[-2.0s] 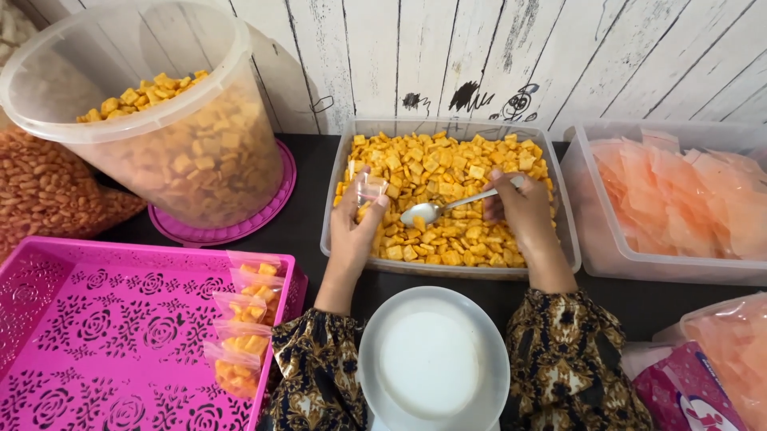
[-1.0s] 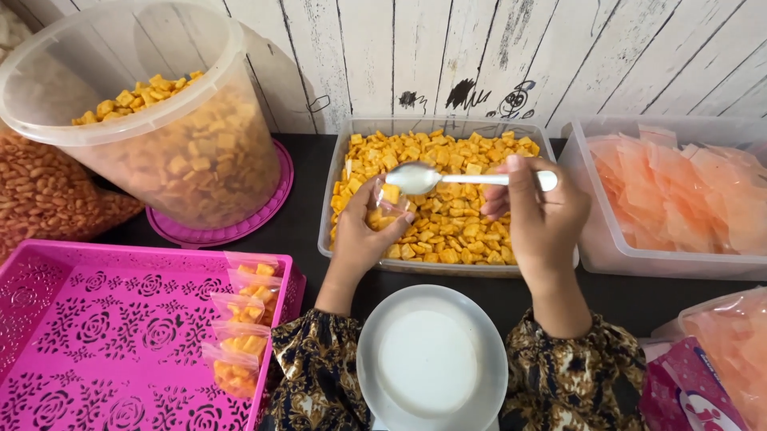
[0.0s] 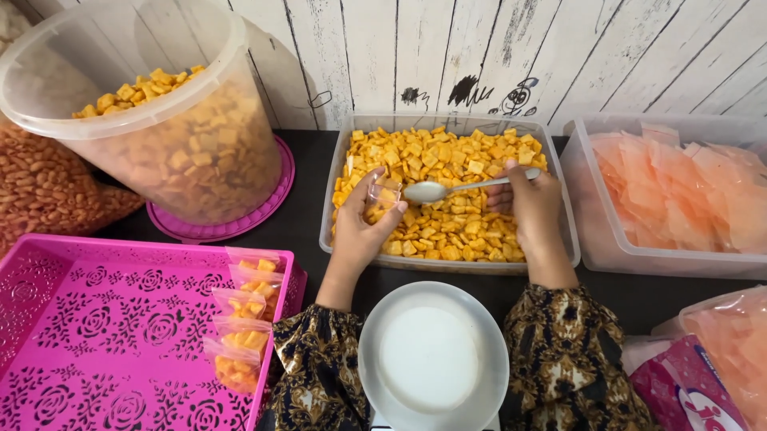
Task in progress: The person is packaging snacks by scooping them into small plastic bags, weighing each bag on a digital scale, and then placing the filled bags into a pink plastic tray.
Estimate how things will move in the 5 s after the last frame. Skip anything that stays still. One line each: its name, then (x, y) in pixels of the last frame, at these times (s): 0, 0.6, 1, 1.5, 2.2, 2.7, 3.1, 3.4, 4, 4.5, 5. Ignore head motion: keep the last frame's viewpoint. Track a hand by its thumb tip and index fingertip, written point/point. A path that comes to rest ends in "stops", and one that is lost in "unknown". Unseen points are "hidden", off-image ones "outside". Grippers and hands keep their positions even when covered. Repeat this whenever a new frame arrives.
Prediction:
metal spoon: (470, 186) (467, 192) (478, 180) (477, 183) (464, 192) (473, 173) (479, 186) (467, 211) stops
small clear zip bag of snacks: (382, 199) (383, 198) (382, 197) (384, 198) (381, 197) (386, 203) (382, 200) (377, 200) (431, 312) (449, 350) (433, 310)
left hand: (406, 208)/(384, 169) (401, 205)/(381, 166) (402, 204)/(382, 166) (406, 207)/(383, 169) (401, 206)/(374, 164) (413, 213)/(382, 165) (407, 208)/(384, 168) (396, 201)/(371, 178) (414, 269)/(415, 250) (440, 318)/(437, 297) (416, 280)/(419, 266)
right hand: (514, 162)/(500, 178) (497, 166)/(487, 184) (520, 155)/(508, 173) (508, 158)/(503, 174) (498, 171)/(488, 185) (523, 153)/(507, 165) (519, 157)/(510, 173) (512, 185)/(540, 180) (444, 279)/(440, 253) (461, 300)/(455, 290) (451, 278)/(448, 262)

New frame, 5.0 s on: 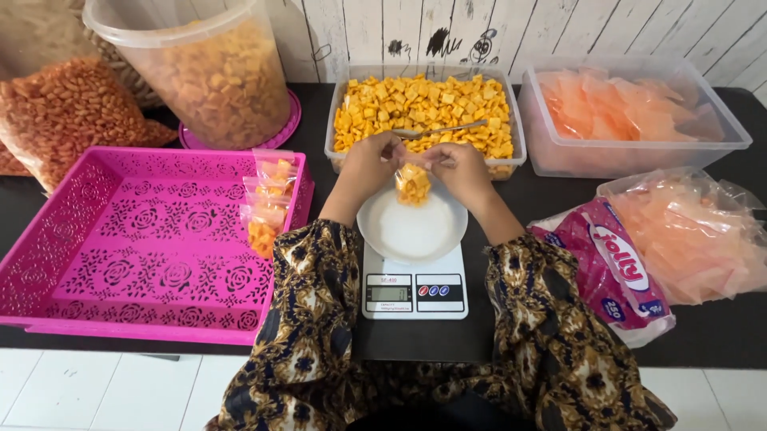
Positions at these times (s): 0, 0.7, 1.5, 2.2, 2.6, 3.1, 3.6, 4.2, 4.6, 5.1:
small clear zip bag of snacks: (412, 180) (414, 180) (415, 184) (417, 163) (328, 192) (241, 260) (253, 256) (254, 248) stops
left hand: (400, 166)/(402, 154) (357, 148)/(349, 129) (402, 165)/(403, 156) (407, 149)/(411, 140) (308, 175)/(309, 166) (216, 249)/(221, 243) (231, 243)/(232, 223) (320, 167)/(319, 148) (555, 167)/(568, 153) (660, 214)/(653, 203)
right hand: (426, 165)/(424, 153) (499, 155)/(500, 138) (435, 168)/(436, 156) (437, 160)/(432, 151) (356, 176)/(355, 171) (252, 245)/(265, 242) (261, 241)/(270, 235) (379, 185)/(380, 168) (674, 178)/(681, 164) (699, 225)/(700, 221)

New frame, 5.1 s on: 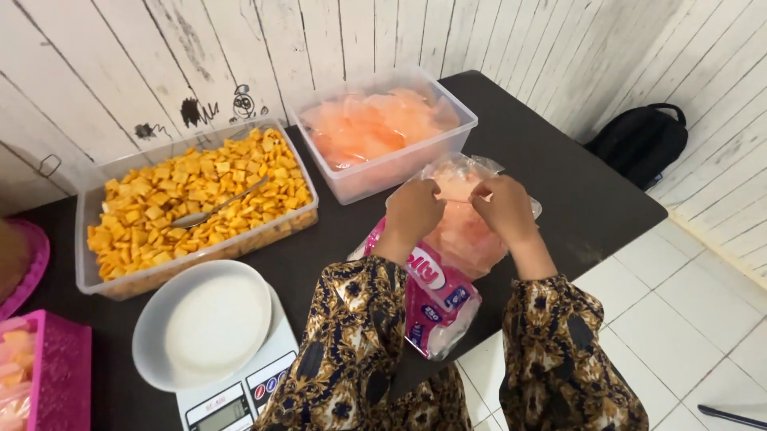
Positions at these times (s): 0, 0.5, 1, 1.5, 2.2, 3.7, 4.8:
metal spoon: (221, 206) (221, 206) (221, 206) (221, 206) (221, 206) (196, 186) (193, 158)
small clear zip bag of snacks: (455, 195) (419, 163) (237, 185) (136, 207) (172, 211) (116, 198) (148, 207)
left hand: (444, 201)/(437, 192) (445, 190)/(404, 142) (267, 206)/(202, 158) (168, 220)/(120, 183) (193, 226)/(161, 187) (139, 197)/(93, 179) (180, 219)/(140, 187)
right hand: (473, 197)/(473, 193) (441, 160)/(440, 156) (264, 177)/(261, 174) (162, 204)/(164, 203) (187, 203)/(187, 200) (203, 160)/(205, 168) (215, 116)/(210, 134)

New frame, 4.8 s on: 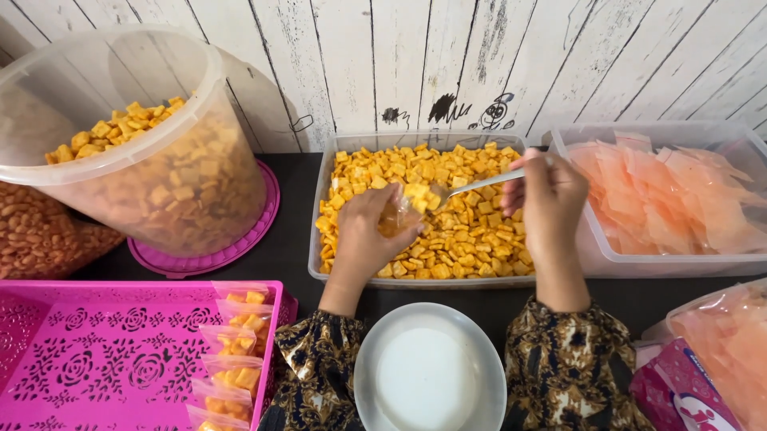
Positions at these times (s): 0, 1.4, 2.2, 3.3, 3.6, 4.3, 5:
metal spoon: (475, 186) (467, 199) (472, 198) (460, 183) (480, 191) (475, 191) (461, 180)
small clear zip bag of snacks: (397, 213) (387, 207) (382, 202) (389, 206) (381, 203) (381, 199) (388, 206)
left hand: (420, 237)/(397, 189) (412, 215)/(386, 181) (408, 212)/(376, 175) (413, 219)/(386, 182) (401, 207)/(374, 174) (402, 208)/(370, 172) (413, 216)/(383, 176)
right hand: (534, 151)/(511, 167) (500, 161)/(492, 182) (521, 167)/(502, 182) (509, 172)/(494, 175) (524, 153)/(511, 172) (524, 163)/(509, 178) (512, 168)/(496, 173)

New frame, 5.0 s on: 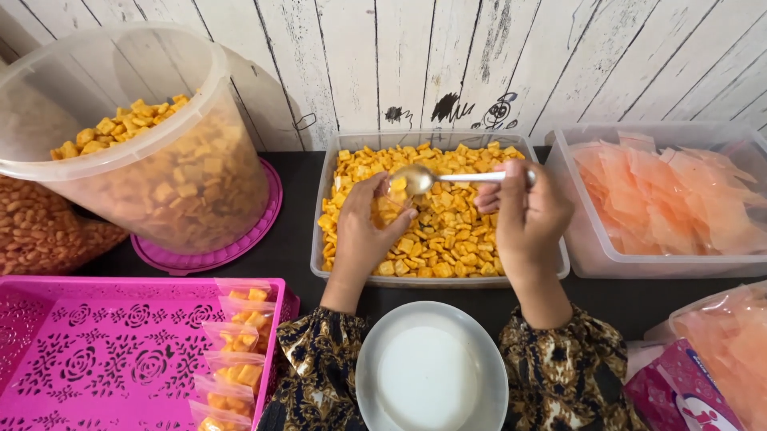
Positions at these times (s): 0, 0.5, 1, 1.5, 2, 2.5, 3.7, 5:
metal spoon: (463, 178) (453, 188) (476, 195) (459, 219) stops
small clear zip bag of snacks: (389, 205) (389, 206) (381, 200) (379, 203) (420, 224) (449, 315) (427, 343) (423, 320)
left hand: (414, 214)/(384, 174) (414, 213)/(388, 174) (394, 199)/(374, 168) (365, 181)/(359, 153) (406, 221)/(398, 171) (449, 300)/(445, 275) (408, 316)/(408, 305) (398, 293)/(401, 273)
right hand: (513, 167)/(498, 172) (492, 182)/(484, 179) (525, 158)/(514, 177) (445, 204)/(452, 180) (428, 257)/(426, 207) (458, 291)/(457, 268) (440, 312)/(438, 298) (454, 292)/(454, 274)

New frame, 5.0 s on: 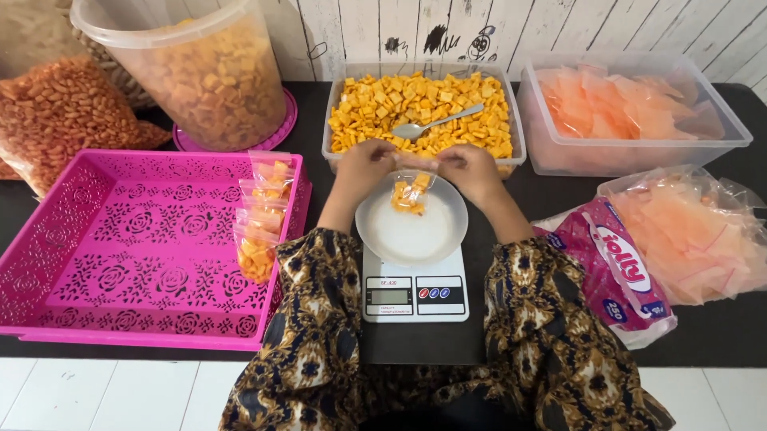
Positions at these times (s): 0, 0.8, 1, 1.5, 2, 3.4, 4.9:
small clear zip bag of snacks: (411, 188) (414, 188) (412, 200) (403, 197) (391, 190) (397, 193) (415, 184)
left hand: (392, 161)/(395, 148) (404, 166)/(403, 160) (404, 173)/(403, 169) (386, 173)/(386, 167) (377, 170)/(376, 165) (385, 165)/(385, 160) (361, 144)/(354, 132)
right hand: (436, 167)/(437, 155) (437, 175)/(439, 161) (441, 185)/(441, 172) (460, 261)/(454, 264) (440, 293)/(428, 297) (485, 194)/(480, 182) (490, 141)/(487, 136)

